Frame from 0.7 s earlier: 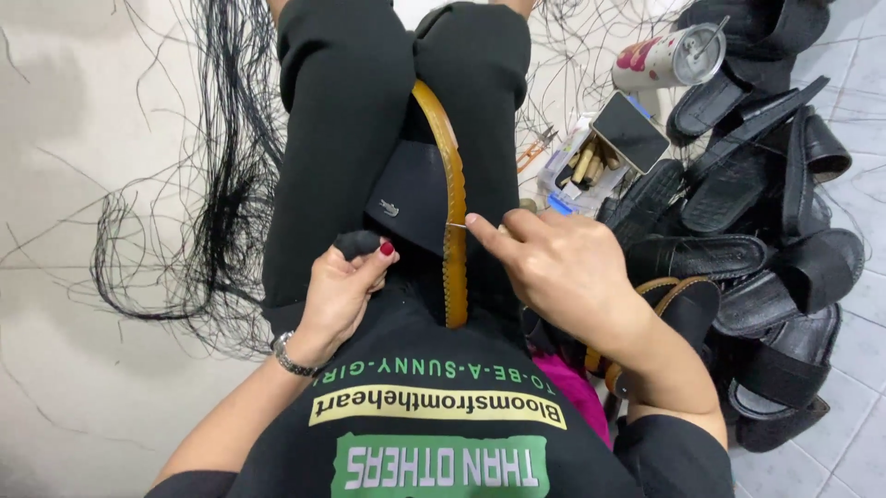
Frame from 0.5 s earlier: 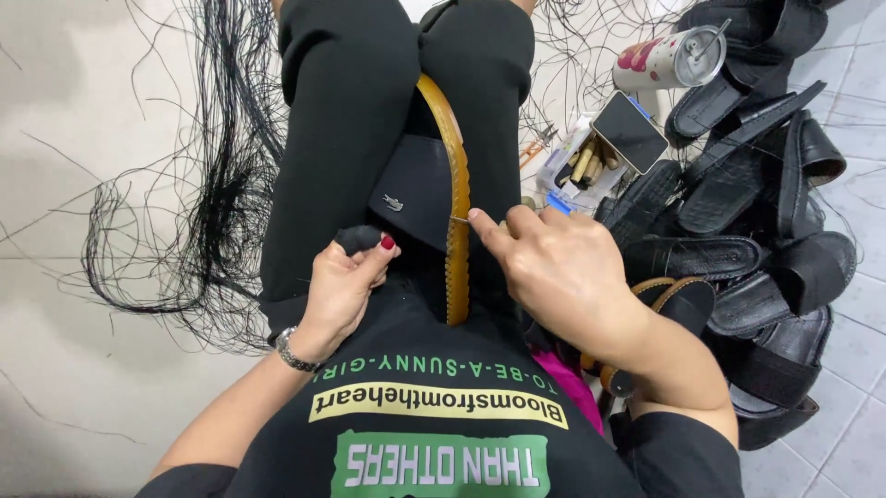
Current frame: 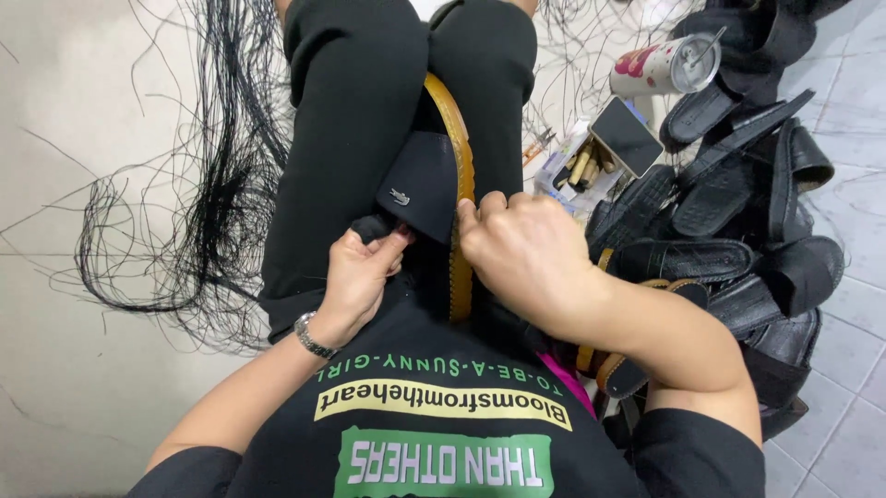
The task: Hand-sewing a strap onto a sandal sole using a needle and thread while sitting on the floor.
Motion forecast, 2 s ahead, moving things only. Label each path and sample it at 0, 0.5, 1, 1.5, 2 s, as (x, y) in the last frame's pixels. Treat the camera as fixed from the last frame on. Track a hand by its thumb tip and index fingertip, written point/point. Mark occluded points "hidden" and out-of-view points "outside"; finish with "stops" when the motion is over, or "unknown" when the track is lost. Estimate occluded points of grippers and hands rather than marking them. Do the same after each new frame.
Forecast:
wooden-handled sewing awl: (513, 233) (535, 244) (508, 274) (481, 266) (497, 261)
left hand: (410, 230)/(408, 226) (360, 247)/(351, 230) (335, 250)/(331, 233) (349, 259)/(347, 245) (372, 250)/(375, 238)
right hand: (479, 217)/(475, 204) (548, 254)/(536, 230) (476, 297)/(476, 295) (508, 263)/(496, 249) (498, 262)/(493, 230)

